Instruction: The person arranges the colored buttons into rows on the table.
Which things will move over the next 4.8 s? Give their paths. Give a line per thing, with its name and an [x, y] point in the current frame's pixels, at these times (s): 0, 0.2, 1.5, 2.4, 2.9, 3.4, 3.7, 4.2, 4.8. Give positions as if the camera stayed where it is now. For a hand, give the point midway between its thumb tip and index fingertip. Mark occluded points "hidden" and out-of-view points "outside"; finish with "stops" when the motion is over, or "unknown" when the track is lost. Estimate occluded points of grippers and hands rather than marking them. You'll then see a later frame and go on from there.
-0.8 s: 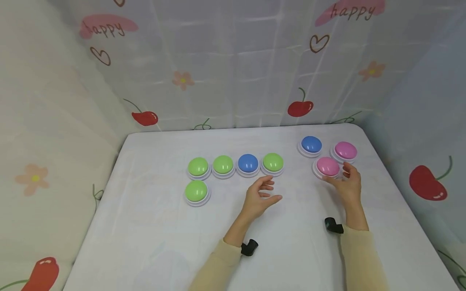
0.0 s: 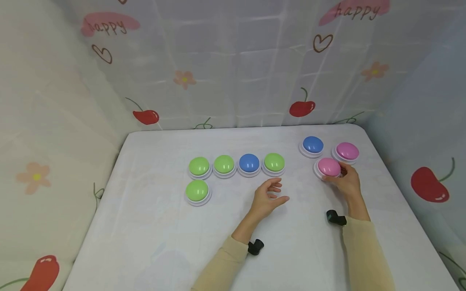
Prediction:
light pink button: [328, 168] [328, 171] [270, 188] [233, 187] [228, 187] stops
left hand: [286, 189] [287, 188] [264, 190] [230, 192] [224, 194] [222, 196] [221, 197] [228, 193] [276, 196]
right hand: [334, 169] [332, 172] [274, 188] [238, 187] [231, 189] [230, 190] [229, 190] [233, 189] [296, 168]

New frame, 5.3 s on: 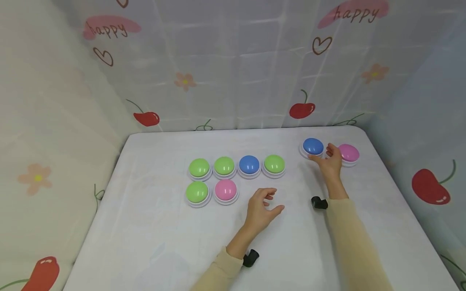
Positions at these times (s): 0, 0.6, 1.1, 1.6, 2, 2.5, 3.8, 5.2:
blue button: [312, 147] [312, 147] [313, 150] [311, 170] [295, 183] [276, 186] [254, 189] [253, 190]
left hand: [282, 199] [282, 201] [281, 200] [280, 185] [284, 184] [271, 190] [251, 196] [285, 206]
right hand: [323, 149] [318, 150] [318, 153] [317, 172] [301, 185] [282, 188] [259, 190] [303, 176]

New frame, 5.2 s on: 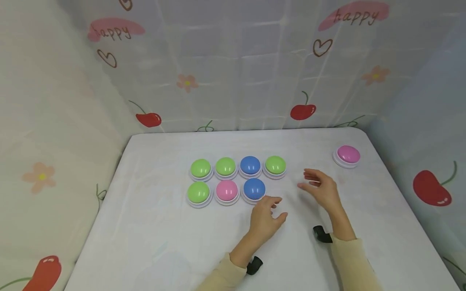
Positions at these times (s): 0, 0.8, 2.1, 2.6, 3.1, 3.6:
magenta pink button: [348, 155] [348, 155] [337, 172] [313, 188] [299, 191] [289, 191]
left hand: [285, 206] [297, 203] [298, 193] [301, 191] [294, 194] [285, 196]
right hand: [303, 176] [357, 155] [342, 175] [319, 190] [304, 193] [294, 192]

